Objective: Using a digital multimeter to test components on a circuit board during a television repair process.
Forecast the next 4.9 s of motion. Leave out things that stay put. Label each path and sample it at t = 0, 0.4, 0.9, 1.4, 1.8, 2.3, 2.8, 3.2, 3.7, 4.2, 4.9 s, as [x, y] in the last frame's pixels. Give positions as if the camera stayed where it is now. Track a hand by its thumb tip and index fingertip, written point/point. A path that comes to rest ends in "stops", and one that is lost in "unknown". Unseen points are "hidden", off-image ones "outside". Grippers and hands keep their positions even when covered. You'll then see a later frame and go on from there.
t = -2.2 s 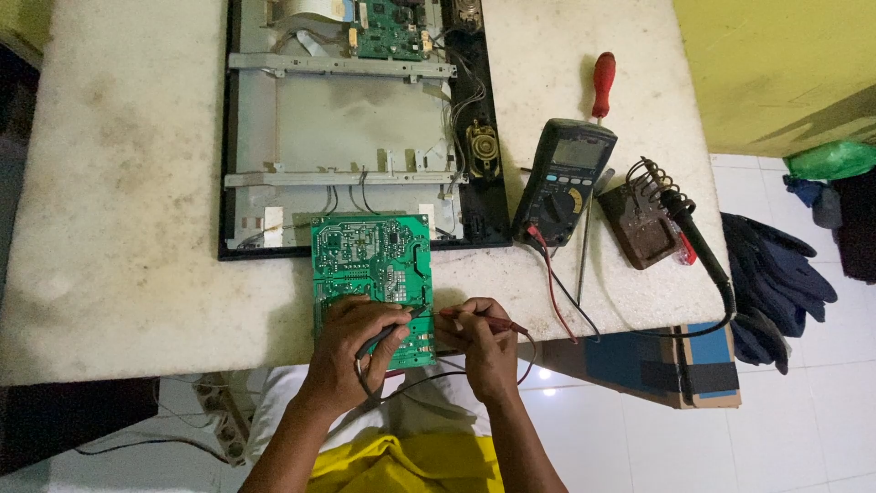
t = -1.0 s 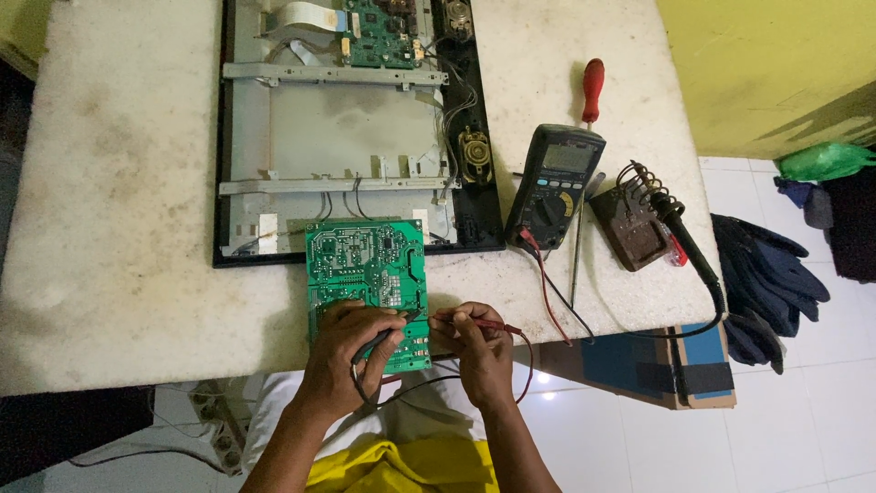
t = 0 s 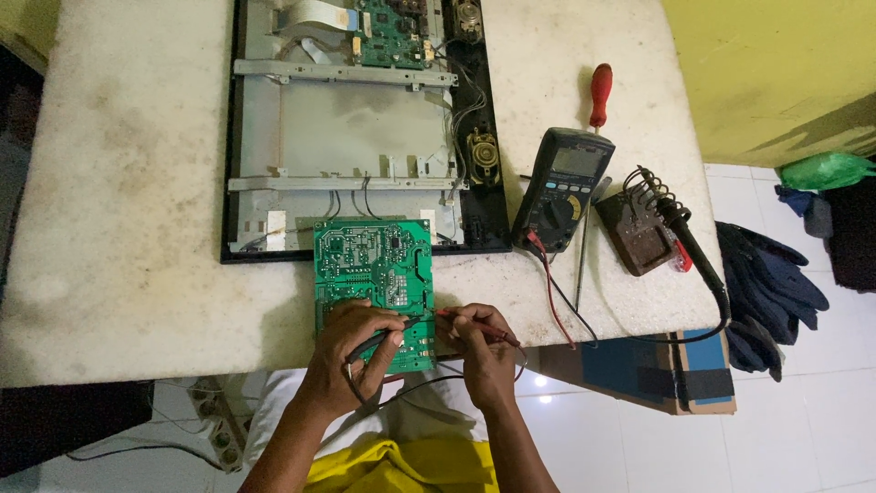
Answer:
black multimeter probe: [383, 336] [384, 333] [384, 333] [382, 331] [385, 332] [385, 331] [379, 334] [246, 393] [303, 371] [315, 308] [306, 347]
red multimeter probe: [480, 327] [478, 324] [481, 327] [478, 332] [478, 330] [477, 328] [477, 329] [502, 355] [456, 373] [455, 321] [488, 303]
left hand: [395, 336]/[403, 333] [394, 337]/[403, 328] [396, 335]/[403, 330] [393, 334]/[400, 325] [397, 335]/[404, 326] [398, 333]/[405, 326] [396, 333]/[403, 326] [258, 358]/[282, 335] [326, 363]/[316, 334] [330, 305]/[316, 282] [317, 344]/[326, 309]
right hand: [460, 320]/[460, 317] [457, 318]/[455, 318] [458, 322]/[453, 320] [457, 325]/[457, 324] [457, 322]/[457, 321] [456, 322]/[456, 321] [458, 323]/[457, 320] [477, 341]/[469, 330] [431, 363]/[424, 351] [431, 306]/[432, 294] [475, 313]/[469, 295]

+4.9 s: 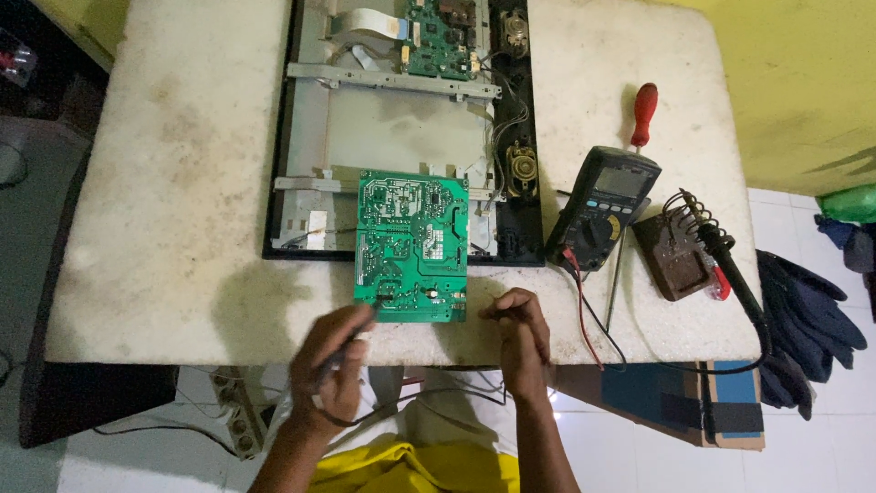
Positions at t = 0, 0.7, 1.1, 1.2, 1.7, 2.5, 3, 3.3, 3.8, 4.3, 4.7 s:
black multimeter probe: [344, 348] [416, 348] [418, 348] [417, 348] [418, 346] [420, 345] [420, 345] [421, 344] [421, 333] stops
red multimeter probe: [520, 318] [504, 316] stops
left hand: [355, 346]/[364, 312] [438, 340]/[436, 328] [435, 341]/[437, 330] [435, 341]/[438, 329] [435, 339]/[439, 325] [436, 339]/[441, 326] [437, 339]/[441, 324] [437, 339]/[442, 326] [436, 331]/[436, 324] [439, 327]/[439, 317] [440, 328]/[443, 316]
right hand: [506, 326]/[501, 308] [480, 310]/[484, 306] [480, 305]/[482, 304] [480, 304]/[481, 302] [482, 306]/[482, 307] [481, 302]/[482, 305] [481, 302]/[481, 303] [480, 302]/[480, 306] [482, 314]/[484, 311] [479, 316]/[483, 314] [479, 309]/[480, 310]

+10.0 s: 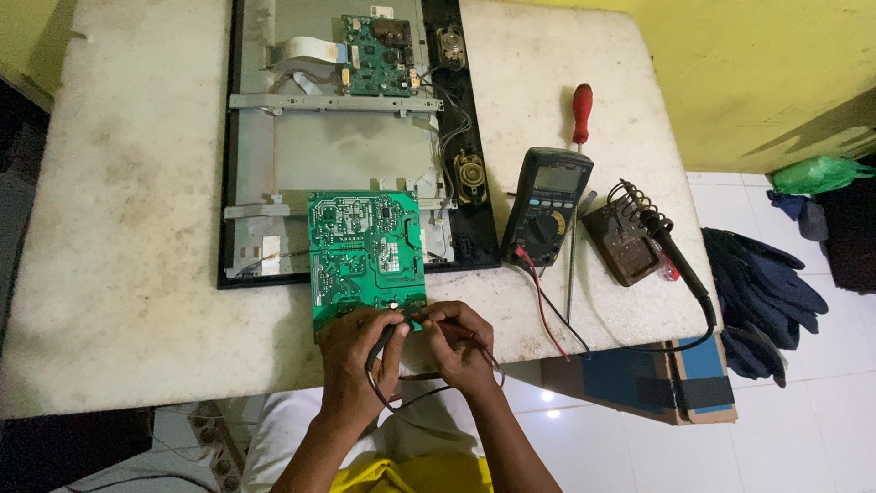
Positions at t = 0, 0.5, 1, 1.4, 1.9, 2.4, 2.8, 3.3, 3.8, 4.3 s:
black multimeter probe: [383, 338] [384, 339] [377, 355] [374, 353] [375, 352] [375, 353] [383, 360] stops
left hand: [403, 328]/[402, 325] [403, 329]/[403, 324] [392, 345]/[393, 334] [389, 343]/[390, 336] [390, 340]/[392, 335] [391, 341]/[391, 334] [401, 353]/[401, 341] stops

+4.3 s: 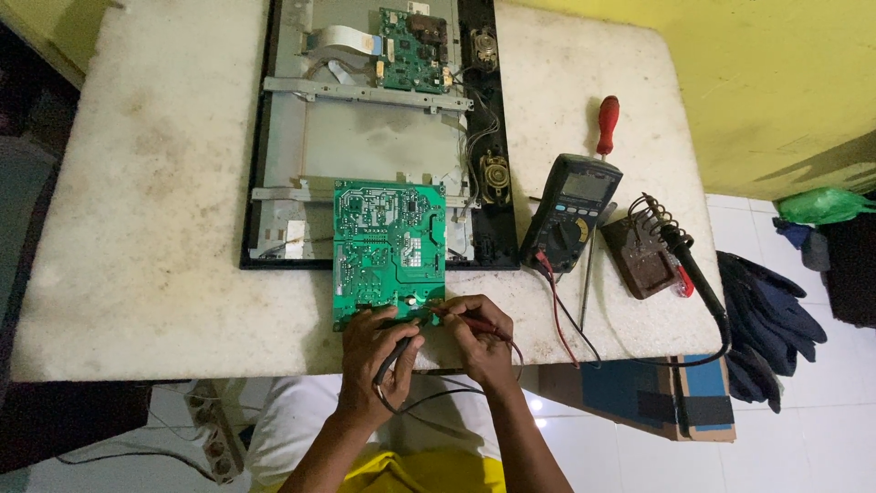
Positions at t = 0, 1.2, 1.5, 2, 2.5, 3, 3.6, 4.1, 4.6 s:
black multimeter probe: [401, 346] [378, 341] [378, 342] [378, 340] [370, 330] [380, 267] stops
red multimeter probe: [476, 325] [468, 318] [467, 318] [468, 318] [465, 316] [431, 345] [420, 341] stops
left hand: [417, 342]/[415, 330] [391, 327]/[393, 317] [391, 324]/[394, 319] [391, 324]/[392, 319] [387, 320]/[390, 313] [407, 280]/[403, 283] stops
right hand: [448, 317]/[449, 314] [440, 306]/[445, 307] [440, 308]/[443, 307] [439, 308]/[443, 307] [439, 308]/[444, 303] [418, 335]/[418, 337] [405, 334]/[409, 325] [406, 332]/[410, 326] [410, 326]/[405, 325]

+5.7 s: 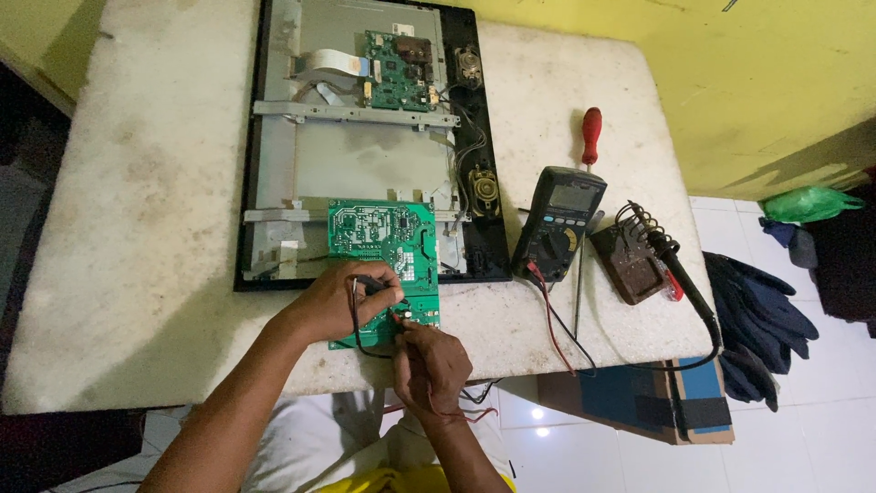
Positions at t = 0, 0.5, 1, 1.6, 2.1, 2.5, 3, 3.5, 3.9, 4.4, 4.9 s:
black multimeter probe: [374, 283] [375, 285] [375, 284] [366, 281] [363, 374] stops
red multimeter probe: [412, 346] [412, 349] [412, 348] [457, 346] [464, 348] [464, 345] stops
left hand: [399, 295]/[394, 301] [398, 296]/[394, 300] [398, 296]/[395, 300] [391, 287]/[390, 291] [380, 370]/[380, 359] [386, 371]/[386, 359] stops
right hand: [406, 342]/[401, 336] [406, 342]/[402, 339] [405, 345]/[401, 339] [441, 332]/[447, 333] [444, 339]/[449, 339] [440, 338]/[444, 336] stops

